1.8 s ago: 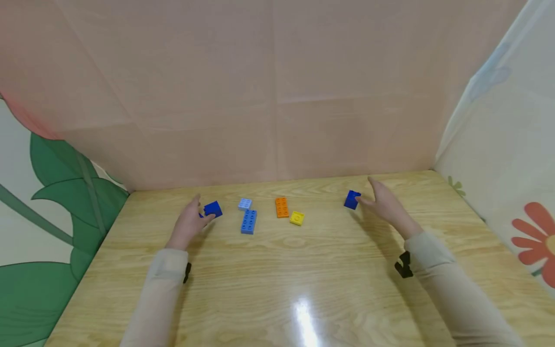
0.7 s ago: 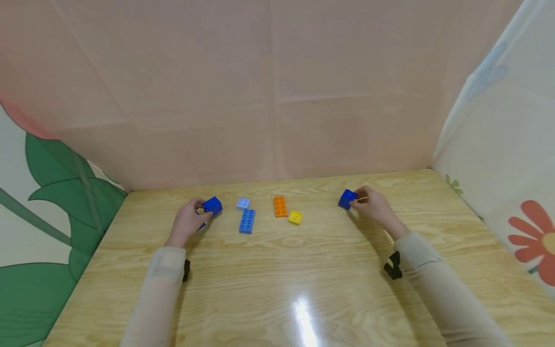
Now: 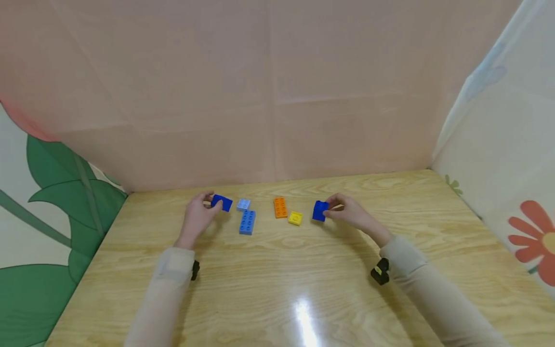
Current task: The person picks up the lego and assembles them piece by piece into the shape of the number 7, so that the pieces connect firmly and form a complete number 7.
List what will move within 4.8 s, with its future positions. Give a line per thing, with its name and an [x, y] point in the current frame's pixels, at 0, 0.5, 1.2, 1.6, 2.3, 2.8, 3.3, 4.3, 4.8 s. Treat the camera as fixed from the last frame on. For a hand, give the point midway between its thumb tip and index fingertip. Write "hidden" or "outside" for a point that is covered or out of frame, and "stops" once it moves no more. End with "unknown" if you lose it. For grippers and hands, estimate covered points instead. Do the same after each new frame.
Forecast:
dark blue square brick: [321, 211] [308, 222] [295, 221] [286, 222] stops
dark blue square brick: [222, 202] [231, 204] [252, 209] [262, 211] [278, 211] [285, 211] stops
left hand: [228, 198] [240, 201] [264, 206] [274, 209] [290, 210] [294, 209] stops
right hand: [335, 209] [322, 220] [309, 220] [301, 221] [293, 212] [299, 211] stops

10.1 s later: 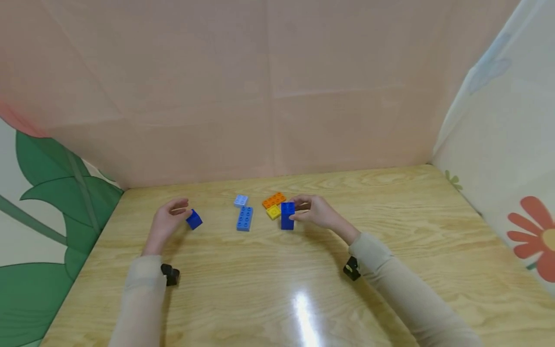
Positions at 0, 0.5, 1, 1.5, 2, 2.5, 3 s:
dark blue square brick: [194, 220] [193, 219] [194, 219] [200, 211] [229, 201] [257, 199] [279, 199]
left hand: [199, 204] [196, 212] [200, 219] [208, 209] [234, 198] [262, 197] [285, 195]
right hand: [300, 210] [300, 210] [299, 210] [299, 210] [300, 210] [300, 205] [296, 196]

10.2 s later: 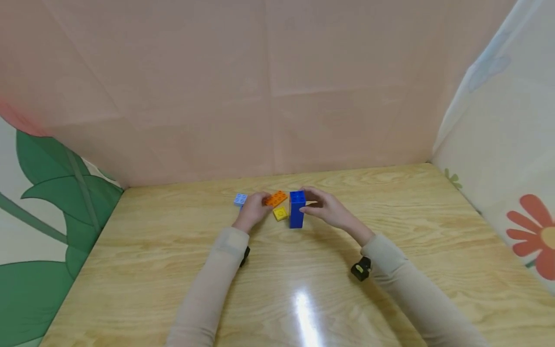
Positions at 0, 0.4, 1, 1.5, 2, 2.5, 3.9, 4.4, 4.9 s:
orange rectangular lego plate: [277, 199] [276, 199] [274, 188] [282, 184] [290, 191] stops
left hand: [282, 201] [283, 202] [280, 192] [286, 187] [292, 193] [295, 195] [302, 199] [303, 200] [294, 185]

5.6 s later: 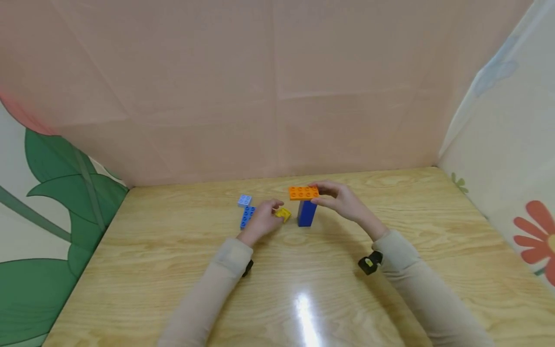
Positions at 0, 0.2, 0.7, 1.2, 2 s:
yellow square lego plate: [284, 214] [283, 213] [280, 214] [278, 206] [277, 196]
left hand: [295, 212] [297, 213] [295, 214] [290, 207] [288, 196]

